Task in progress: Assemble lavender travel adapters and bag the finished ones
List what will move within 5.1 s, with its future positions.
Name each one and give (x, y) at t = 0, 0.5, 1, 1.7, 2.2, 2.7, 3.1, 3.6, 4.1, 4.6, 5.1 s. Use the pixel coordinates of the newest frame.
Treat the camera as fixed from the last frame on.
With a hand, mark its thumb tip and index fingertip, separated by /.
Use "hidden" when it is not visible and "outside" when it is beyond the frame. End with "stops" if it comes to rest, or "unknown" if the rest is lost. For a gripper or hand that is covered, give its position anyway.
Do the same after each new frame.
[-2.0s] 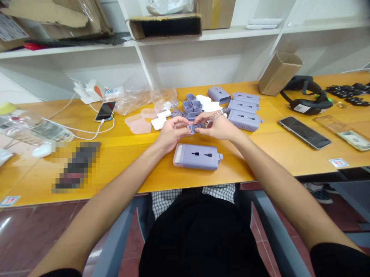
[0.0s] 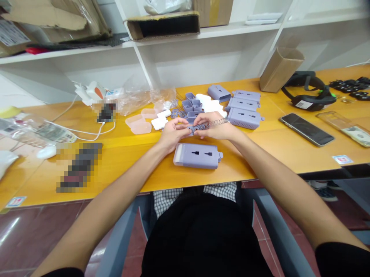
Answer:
left hand: (194, 132)/(186, 125) (195, 133)/(187, 126) (195, 132)/(185, 126) (194, 130)/(185, 126) (194, 130)/(184, 126) (194, 131)/(185, 126) (193, 129)/(185, 126) (191, 125)/(185, 124) (190, 123)/(189, 120) (192, 127)/(186, 119) (194, 128)/(189, 122)

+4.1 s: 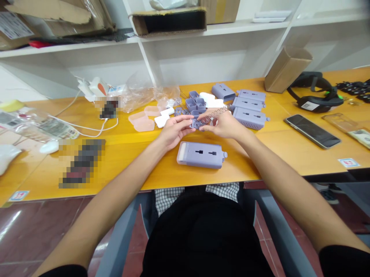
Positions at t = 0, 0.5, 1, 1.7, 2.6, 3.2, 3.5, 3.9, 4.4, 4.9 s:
left hand: (195, 121)/(193, 118) (196, 125)/(190, 117) (198, 127)/(193, 121) (196, 125)/(191, 119) (195, 125)/(193, 119) (197, 126)/(193, 122) (199, 129)/(197, 118) (197, 128)/(197, 119) (197, 126)/(193, 119) (194, 127)/(193, 122)
right hand: (197, 129)/(196, 122) (193, 128)/(196, 123) (194, 133)/(193, 124) (194, 126)/(195, 122) (197, 124)/(196, 122) (192, 123)/(198, 123) stops

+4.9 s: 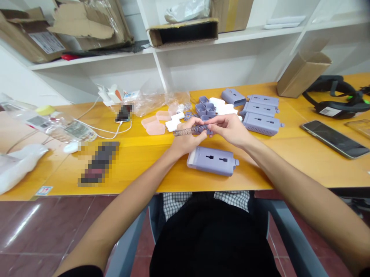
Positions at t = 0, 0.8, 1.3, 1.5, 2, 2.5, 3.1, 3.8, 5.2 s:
small lavender plate with coil spring: (203, 129) (203, 131) (204, 131) (203, 132) (204, 132) (204, 133) (206, 129) (207, 132) (212, 139)
left hand: (205, 132)/(203, 126) (204, 133)/(202, 129) (210, 131)/(202, 128) (210, 132)/(202, 129) (212, 132)/(203, 129) (210, 134)/(204, 130) (210, 136)/(207, 125) (206, 133)/(205, 129) (174, 153)/(174, 141)
right hand: (203, 128)/(202, 126) (203, 130)/(203, 129) (204, 130)/(204, 129) (203, 131)/(204, 130) (204, 131)/(204, 130) (204, 132)/(205, 131) (207, 127)/(208, 126) (208, 133)/(207, 129) (227, 154)/(221, 141)

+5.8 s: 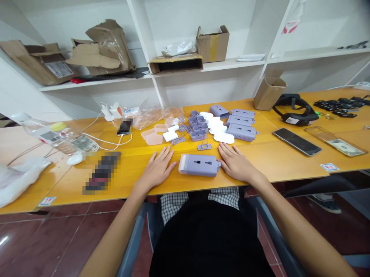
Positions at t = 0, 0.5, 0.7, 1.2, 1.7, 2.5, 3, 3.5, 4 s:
short lavender adapter cap: hidden hidden hidden hidden hidden hidden (193, 121) (202, 109) (212, 113)
right hand: (218, 160)/(217, 148) (218, 161)/(216, 148) (218, 161)/(216, 148) (218, 161)/(216, 148) (218, 161)/(215, 148) (218, 161)/(215, 147) (217, 160)/(215, 148) (210, 132)/(211, 110) (217, 108)/(214, 111)

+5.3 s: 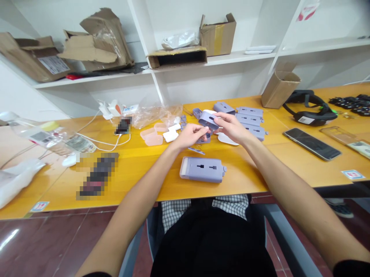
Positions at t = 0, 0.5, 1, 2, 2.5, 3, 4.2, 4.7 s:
small lavender plate with coil spring: (203, 139) (206, 143) (205, 143) (207, 146) hidden hidden hidden hidden
lavender adapter body with cable icons: (202, 169) (202, 169) (202, 169) (199, 164) (195, 153) (189, 144) (193, 149) (190, 148)
short lavender adapter cap: (210, 120) (209, 124) (207, 129) (214, 119) (226, 105) (224, 112) (221, 124) (224, 125)
left hand: (212, 128)/(208, 137) (212, 134)/(209, 135) (197, 139)/(200, 136) (199, 177)/(202, 151) (195, 164)/(193, 142) (191, 157)/(183, 137) (195, 161)/(189, 142) (192, 159)/(185, 140)
right hand: (214, 119)/(210, 118) (209, 129)/(207, 123) (209, 134)/(206, 129) (216, 124)/(214, 117) (228, 107)/(228, 103) (226, 109)/(230, 111) (218, 122)/(219, 119) (223, 130)/(218, 120)

